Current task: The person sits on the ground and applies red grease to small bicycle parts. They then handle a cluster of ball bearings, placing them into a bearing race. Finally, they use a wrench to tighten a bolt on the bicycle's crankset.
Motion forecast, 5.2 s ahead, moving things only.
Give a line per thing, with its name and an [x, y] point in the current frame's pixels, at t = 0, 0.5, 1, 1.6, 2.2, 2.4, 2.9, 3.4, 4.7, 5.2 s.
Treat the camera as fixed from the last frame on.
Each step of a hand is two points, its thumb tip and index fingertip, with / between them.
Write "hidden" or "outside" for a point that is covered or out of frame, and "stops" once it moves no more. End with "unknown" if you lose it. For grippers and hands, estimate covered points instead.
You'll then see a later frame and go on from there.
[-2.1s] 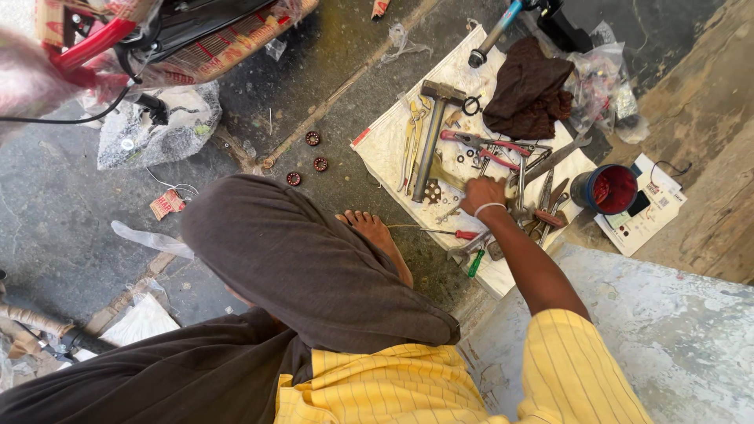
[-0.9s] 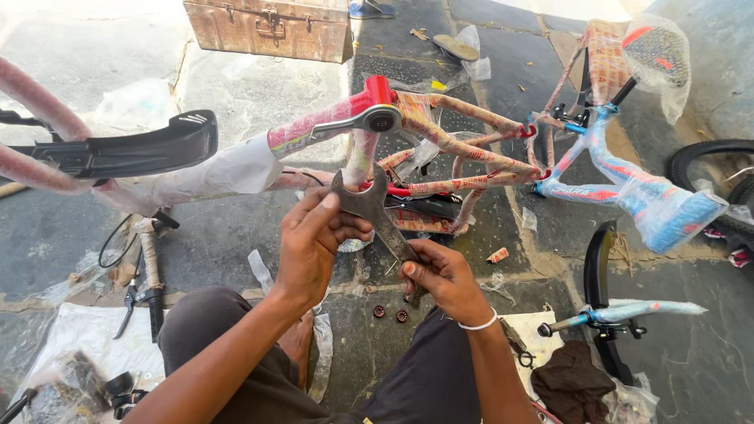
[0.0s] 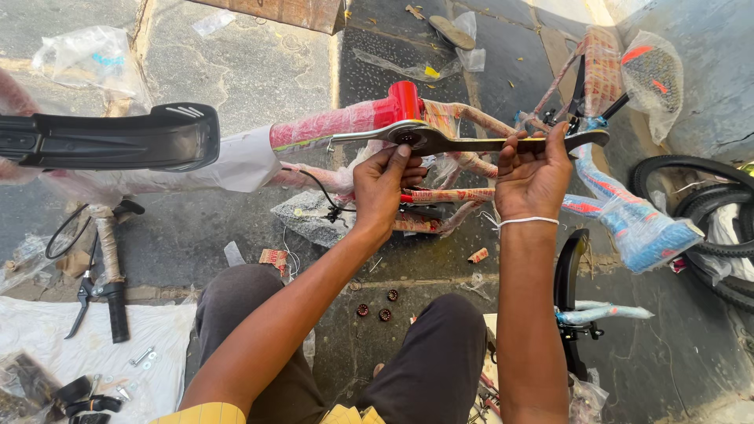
large flat double-ended wrench: [495, 144] [352, 60] [494, 169] [523, 132] [344, 63] [329, 118] [469, 171] [339, 67] [308, 114] [478, 182]
left hand: [404, 149]/[416, 154] [399, 153]/[394, 139] [421, 158]/[422, 150] [411, 141]/[414, 143] [397, 147]/[409, 145] [413, 151]/[415, 156] [404, 137]/[409, 137] [408, 149]/[407, 156] [407, 150]/[409, 153] [411, 163]/[416, 153]
right hand: [569, 124]/[541, 138] [343, 71]/[365, 60] [548, 159]/[532, 166] [581, 116]/[554, 129] [333, 68]/[343, 58] [339, 129]/[351, 114] [511, 170]/[501, 175] [346, 76]/[354, 71] [250, 112]/[253, 105] [523, 180]/[509, 181]

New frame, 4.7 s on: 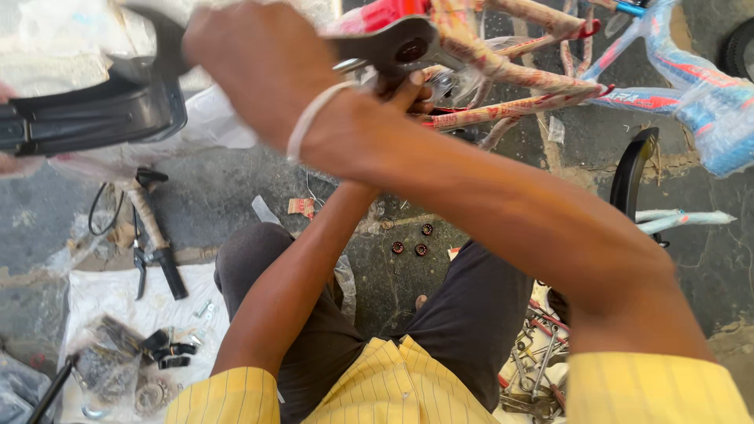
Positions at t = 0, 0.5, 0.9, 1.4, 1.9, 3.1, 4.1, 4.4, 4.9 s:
large flat double-ended wrench: [271, 49] [510, 104] [473, 102] [488, 93] [288, 2] hidden [479, 166] [438, 110] outside
left hand: [415, 76]/[419, 79] [419, 92]/[426, 78] [405, 64]/[411, 63] [415, 58]/[421, 55] [394, 85]/[404, 70] [400, 83]/[385, 20] outside outside outside
right hand: [197, 59]/[198, 49] [571, 93]/[551, 98] [508, 101]/[499, 107] [536, 87]/[518, 91] outside unknown

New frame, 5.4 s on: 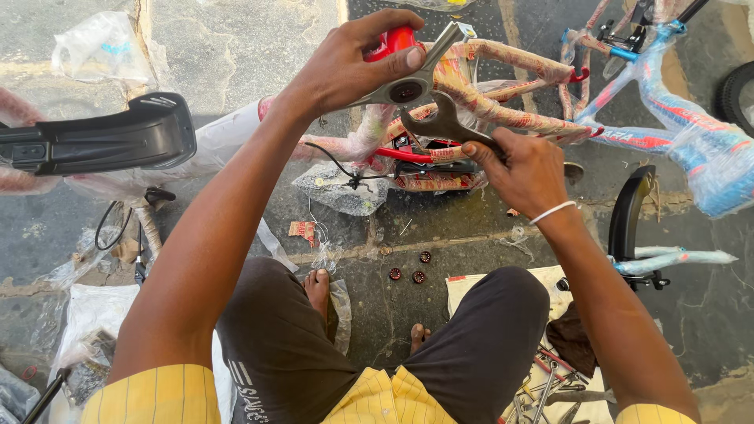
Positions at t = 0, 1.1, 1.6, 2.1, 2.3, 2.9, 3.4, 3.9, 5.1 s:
large flat double-ended wrench: [489, 144] [394, 169] [380, 160] [538, 86] [475, 183] [379, 161] [520, 88] [360, 170] [415, 176]
left hand: [419, 64]/[415, 25] [419, 74]/[417, 33] [416, 78]/[414, 34] [423, 69]/[418, 30] [412, 62]/[408, 26] [415, 70]/[412, 32] [422, 60]/[410, 49] [421, 81]/[416, 46] [427, 66]/[424, 29]
right hand: [467, 151]/[494, 156] [395, 175]/[381, 197] [383, 161]/[368, 179] [526, 81]/[582, 54] [454, 178]/[474, 196] [384, 160]/[367, 178] [532, 107]/[575, 104] [365, 172]/[341, 189] [415, 179]/[405, 197]

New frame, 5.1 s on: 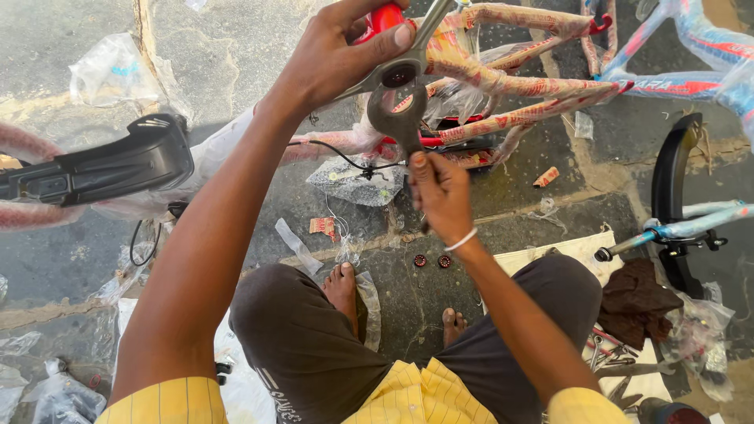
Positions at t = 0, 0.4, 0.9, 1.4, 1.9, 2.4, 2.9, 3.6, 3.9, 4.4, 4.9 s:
large flat double-ended wrench: [415, 159] [346, 143] [394, 155] [360, 153] [410, 145] [591, 70] [519, 209] [383, 310] [374, 296] [261, 86] [229, 103]
left hand: [406, 43]/[403, 6] [409, 49]/[407, 11] [413, 57]/[409, 21] [413, 59]/[408, 22] [407, 55]/[400, 22] [406, 55]/[403, 27] [306, 26]/outside [367, 288]/[382, 296] [370, 273]/[392, 283] [338, 95]/[304, 74] [313, 109]/[258, 108]
right hand: [414, 162]/[408, 180] [358, 147]/[331, 162] [398, 154]/[387, 173] [375, 151]/[345, 170] [404, 143]/[401, 154] [525, 95]/[588, 88] [502, 219]/[526, 223] [379, 312]/[368, 314] [393, 327]/[382, 316] [462, 98]/[476, 88] [469, 97]/[481, 88]

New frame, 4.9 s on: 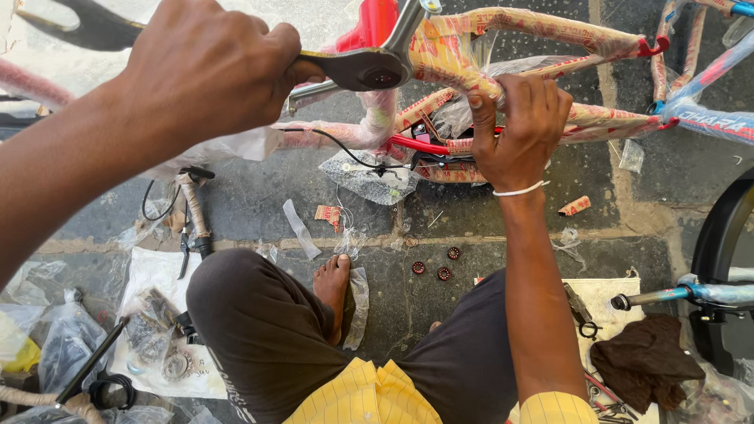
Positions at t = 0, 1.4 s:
large flat double-ended wrench: [230, 49] [369, 225]
left hand: [314, 74]/[260, 61] [374, 220]/[390, 235]
right hand: [479, 98]/[496, 92] [355, 293]/[357, 264]

